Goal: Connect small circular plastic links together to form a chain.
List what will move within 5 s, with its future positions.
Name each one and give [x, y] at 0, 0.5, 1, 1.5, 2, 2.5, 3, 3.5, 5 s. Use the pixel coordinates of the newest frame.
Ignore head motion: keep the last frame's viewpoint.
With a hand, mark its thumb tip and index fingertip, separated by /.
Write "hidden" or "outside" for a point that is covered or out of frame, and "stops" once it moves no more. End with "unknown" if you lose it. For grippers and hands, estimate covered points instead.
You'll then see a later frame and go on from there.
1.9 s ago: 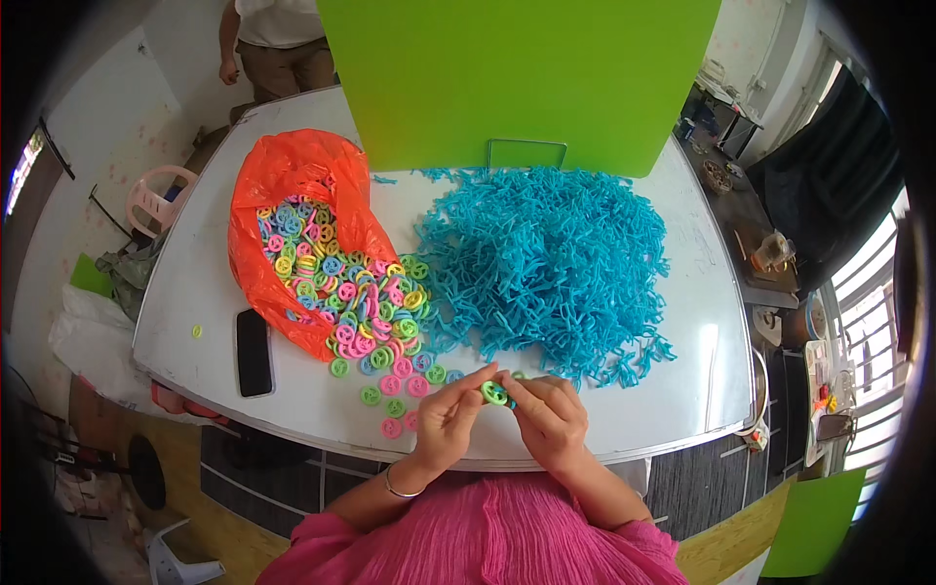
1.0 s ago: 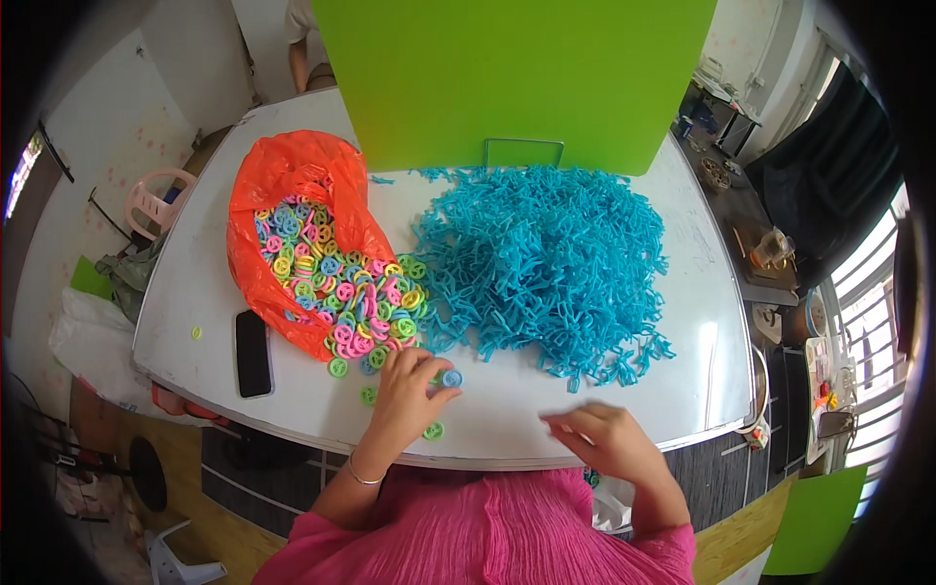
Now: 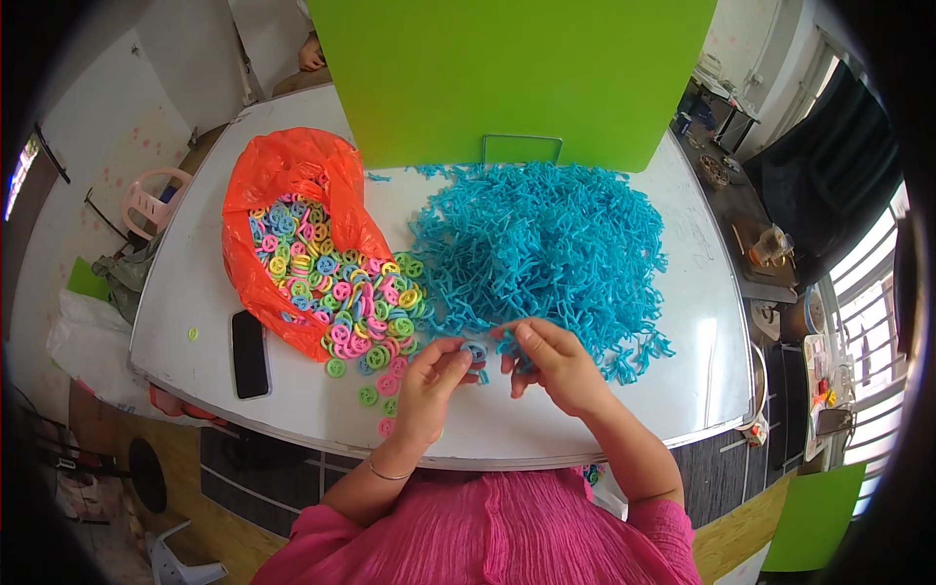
light blue plastic ring: [474, 352] [473, 352] [474, 358] [475, 371] [472, 375] [472, 377] [470, 377] [471, 366] [516, 406]
teal plastic connector: [510, 351] [495, 360] [489, 364] [482, 364] [479, 365] [477, 368] [477, 368] [493, 374] [514, 382]
left hand: [464, 356]/[466, 343] [466, 361]/[466, 348] [464, 364]/[464, 356] [461, 376]/[464, 369] [461, 380]/[461, 379] [458, 378]/[462, 369] [456, 374]/[459, 366] [460, 370]/[468, 350] [471, 362]/[474, 383]
right hand: [523, 328]/[507, 336] [499, 365]/[493, 350] [500, 360]/[490, 349] [486, 386]/[486, 364] [486, 388]/[486, 364] [484, 390]/[482, 367] [483, 393]/[483, 365] [496, 384]/[496, 363] [503, 370]/[504, 369]

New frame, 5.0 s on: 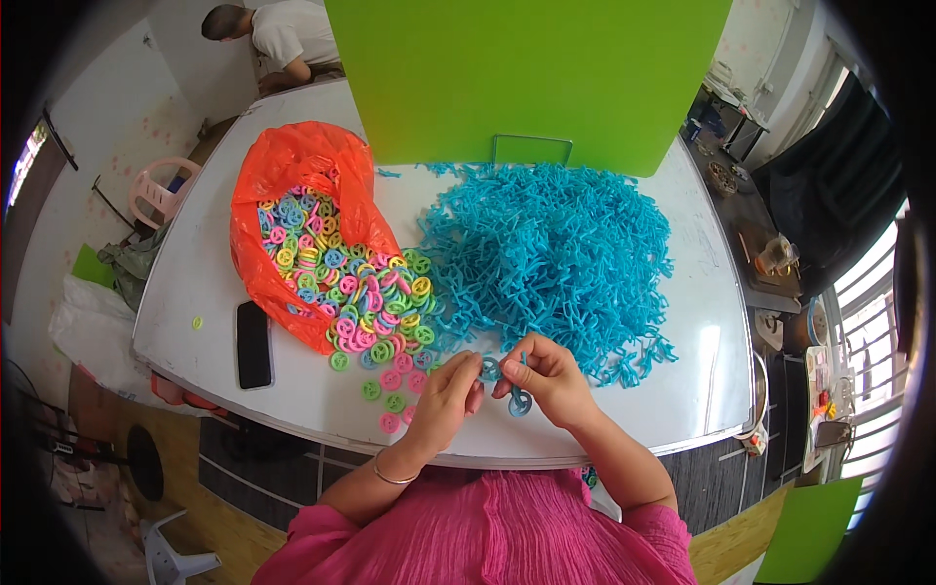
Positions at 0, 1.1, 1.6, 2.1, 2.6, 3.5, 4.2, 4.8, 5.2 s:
light blue plastic ring: [519, 404] [503, 404] [510, 405] [596, 478] hidden hidden hidden hidden hidden
teal plastic connector: [518, 380] [499, 389] [509, 381] [599, 470] hidden hidden hidden hidden hidden
green plastic ring: hidden hidden hidden hidden [415, 320] [483, 374] [485, 379] [486, 377] [478, 377]
teal plastic connector: hidden hidden hidden [470, 369] [470, 369] [503, 374] [494, 390] [500, 385] [489, 397]
left hand: [475, 359]/[478, 380] [474, 372]/[478, 393] [456, 355]/[463, 393] [420, 341]/[415, 326] [414, 328]/[407, 321] [471, 368]/[474, 377] [472, 368]/[471, 382] [476, 372]/[478, 375] [470, 364]/[478, 381]
right hand: [507, 368]/[508, 367] [498, 371]/[506, 375] [503, 359]/[498, 361] [605, 472]/[597, 464] [523, 411]/[516, 394] [511, 372]/[502, 355] [488, 395]/[492, 373] [493, 397]/[500, 361] [508, 426]/[505, 384]

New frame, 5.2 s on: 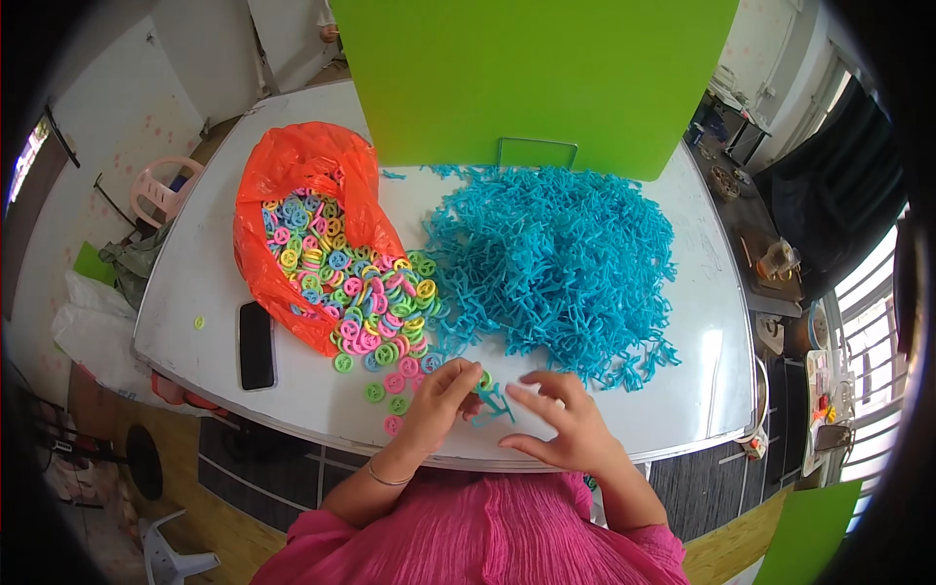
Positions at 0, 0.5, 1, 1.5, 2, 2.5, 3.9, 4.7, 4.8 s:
green plastic ring: [483, 380] [532, 434] [538, 430] [525, 422] [521, 427] [516, 420] hidden hidden hidden
teal plastic connector: [494, 401] [523, 428] [520, 404] [525, 399] [515, 408] [514, 406] hidden hidden hidden
green plastic ring: hidden [443, 373] [466, 373] [497, 394] [499, 399] [499, 398] hidden hidden hidden
green plastic ring: [436, 429] [436, 429] [436, 429] hidden hidden hidden [457, 375] [478, 372] [482, 375]
teal plastic connector: hidden hidden hidden hidden hidden hidden [571, 371] [511, 379] [504, 382]
left hand: [475, 367]/[483, 384] [436, 375]/[431, 363] [466, 369]/[459, 363] [491, 378]/[496, 386] [491, 385]/[495, 394] [487, 383]/[490, 393] [461, 381]/[447, 372] [467, 365]/[472, 375] [471, 367]/[475, 377]
right hand: [513, 429]/[511, 387] [528, 415]/[513, 401] [520, 400]/[513, 391] [517, 395]/[518, 387] [511, 393]/[515, 392] [512, 396]/[519, 394] [569, 389]/[571, 377] [508, 386]/[511, 370] [503, 385]/[500, 372]

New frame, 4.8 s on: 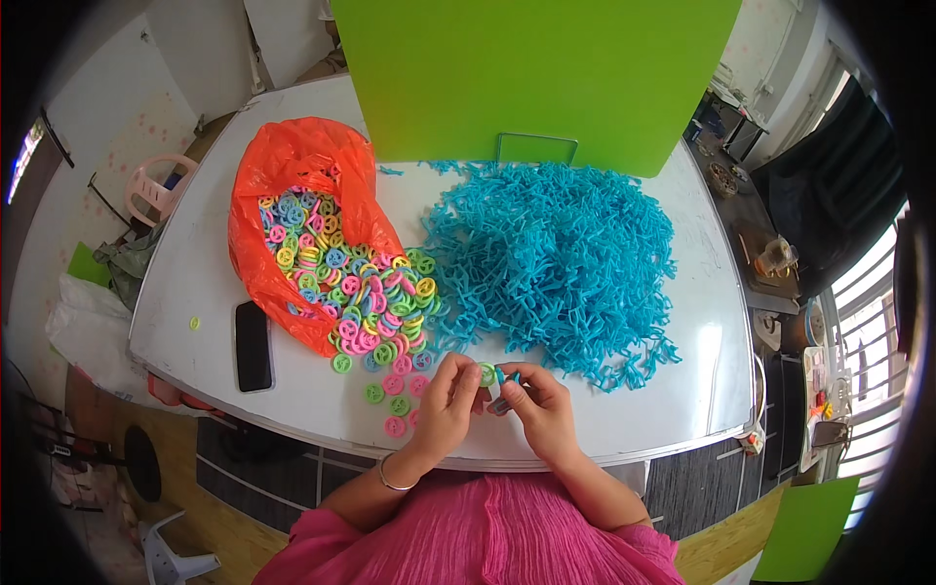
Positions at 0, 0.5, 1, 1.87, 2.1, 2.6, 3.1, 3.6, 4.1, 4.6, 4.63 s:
green plastic ring: [484, 374] [489, 381] [488, 383] [495, 379] [498, 382] [495, 388] [497, 385] [496, 396] [512, 437] [528, 431] [526, 432]
teal plastic connector: [506, 382] [503, 387] [494, 391] [513, 385] [512, 386] [508, 394] [518, 397] [501, 419] [517, 411] [511, 400] [511, 401]
green plastic ring: [385, 354] [385, 354] [385, 354] [385, 354] [385, 354] [385, 354] [385, 354] [385, 354] [383, 351] [481, 391] [486, 392]
left hand: [473, 367]/[477, 376] [478, 379]/[476, 385] [476, 378]/[471, 382] [486, 383]/[484, 391] [490, 384]/[484, 398] [484, 390]/[483, 407] [490, 388]/[492, 388] [487, 384]/[493, 400] [383, 362]/[368, 345] [475, 375]/[476, 380] [480, 375]/[481, 381]
right hand: [506, 385]/[502, 372] [497, 395]/[499, 377] [491, 401]/[493, 370] [505, 390]/[497, 379] [511, 386]/[493, 378] [498, 404]/[499, 377] [503, 403]/[512, 365] [522, 425]/[506, 415] [526, 399]/[511, 392] [511, 398]/[507, 394] [512, 398]/[509, 395]

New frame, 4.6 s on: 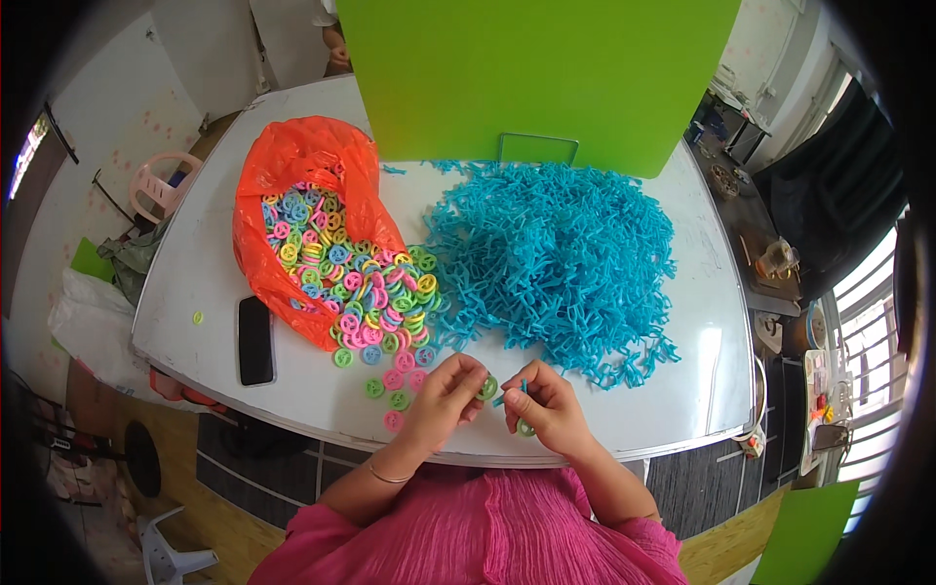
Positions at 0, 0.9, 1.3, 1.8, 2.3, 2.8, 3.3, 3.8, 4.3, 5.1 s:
green plastic ring: [525, 427] [513, 424] [513, 398] [502, 408] [501, 409] hidden hidden hidden hidden hidden
teal plastic connector: [510, 396] [518, 404] [521, 373] [520, 397] [518, 397] [516, 396] [514, 396] [616, 481] hidden hidden
green plastic ring: [486, 388] [501, 404] [483, 387] [495, 392] [493, 396] [499, 391] [506, 383] [632, 478] hidden hidden
pink plastic ring: [418, 413] [418, 413] [418, 413] [418, 413] [418, 413] [418, 413] [418, 413] [418, 413] [418, 413] [459, 380]
teal plastic connector: hidden hidden hidden hidden hidden hidden hidden hidden [574, 363] [516, 376]
left hand: [480, 370]/[482, 376] [487, 392]/[479, 392] [471, 374]/[477, 371] [482, 378]/[480, 385] [486, 373]/[488, 384] [490, 389]/[489, 385] [468, 374]/[469, 359] [420, 351]/[407, 353] [403, 357]/[389, 352] [469, 387]/[458, 376]
right hand: [511, 393]/[509, 391] [512, 386]/[519, 387] [519, 377]/[519, 370] [504, 395]/[505, 384] [509, 403]/[503, 396] [514, 408]/[500, 403] [513, 402]/[529, 394] [625, 490]/[623, 462] [574, 373]/[571, 351] [512, 381]/[510, 370]

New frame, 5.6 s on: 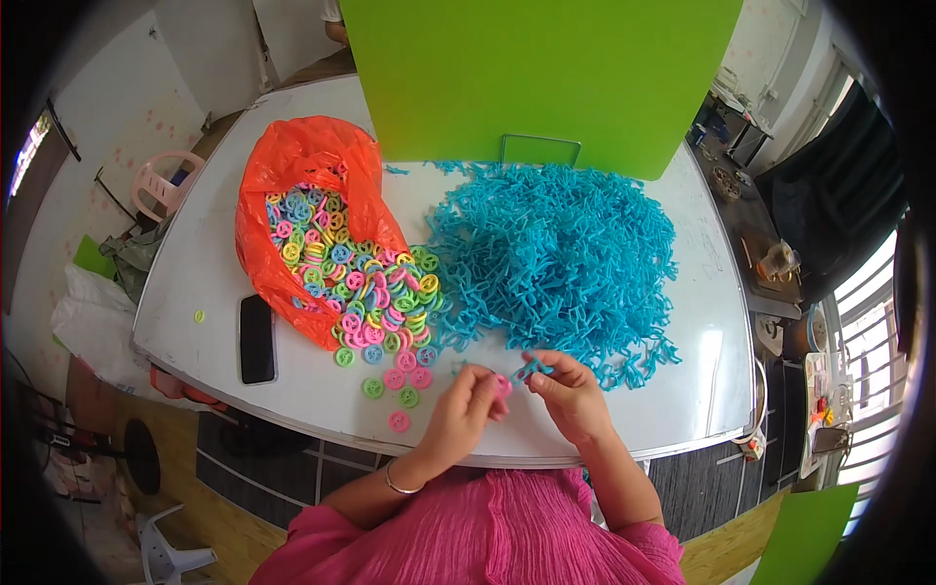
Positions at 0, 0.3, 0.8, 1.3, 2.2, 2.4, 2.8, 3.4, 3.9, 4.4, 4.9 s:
pink plastic ring: [500, 386] [504, 400] [506, 409] [496, 392] [499, 394] [497, 398] [500, 392] [501, 393] [505, 396] [494, 384] [494, 389]
teal plastic connector: [532, 369] [542, 382] [540, 397] [524, 406] [509, 415] [505, 417] [515, 416] [518, 402] [522, 403] [514, 396] [512, 394]
left hand: [491, 381]/[497, 386] [500, 399]/[505, 399] [507, 391]/[509, 408] [493, 373]/[511, 375] [496, 397]/[493, 392] [489, 397]/[487, 393] [492, 392]/[492, 388] [504, 404]/[499, 382] [505, 412]/[500, 389] [488, 390]/[488, 376] [484, 384]/[489, 380]
right hand: [534, 377]/[531, 349] [532, 402]/[528, 380] [525, 411]/[532, 398] [517, 413]/[519, 394] [519, 387]/[506, 395] [516, 392]/[504, 396] [514, 392]/[502, 389] [524, 390]/[515, 370] [521, 394]/[514, 384] [508, 411]/[522, 364] [506, 398]/[509, 380]

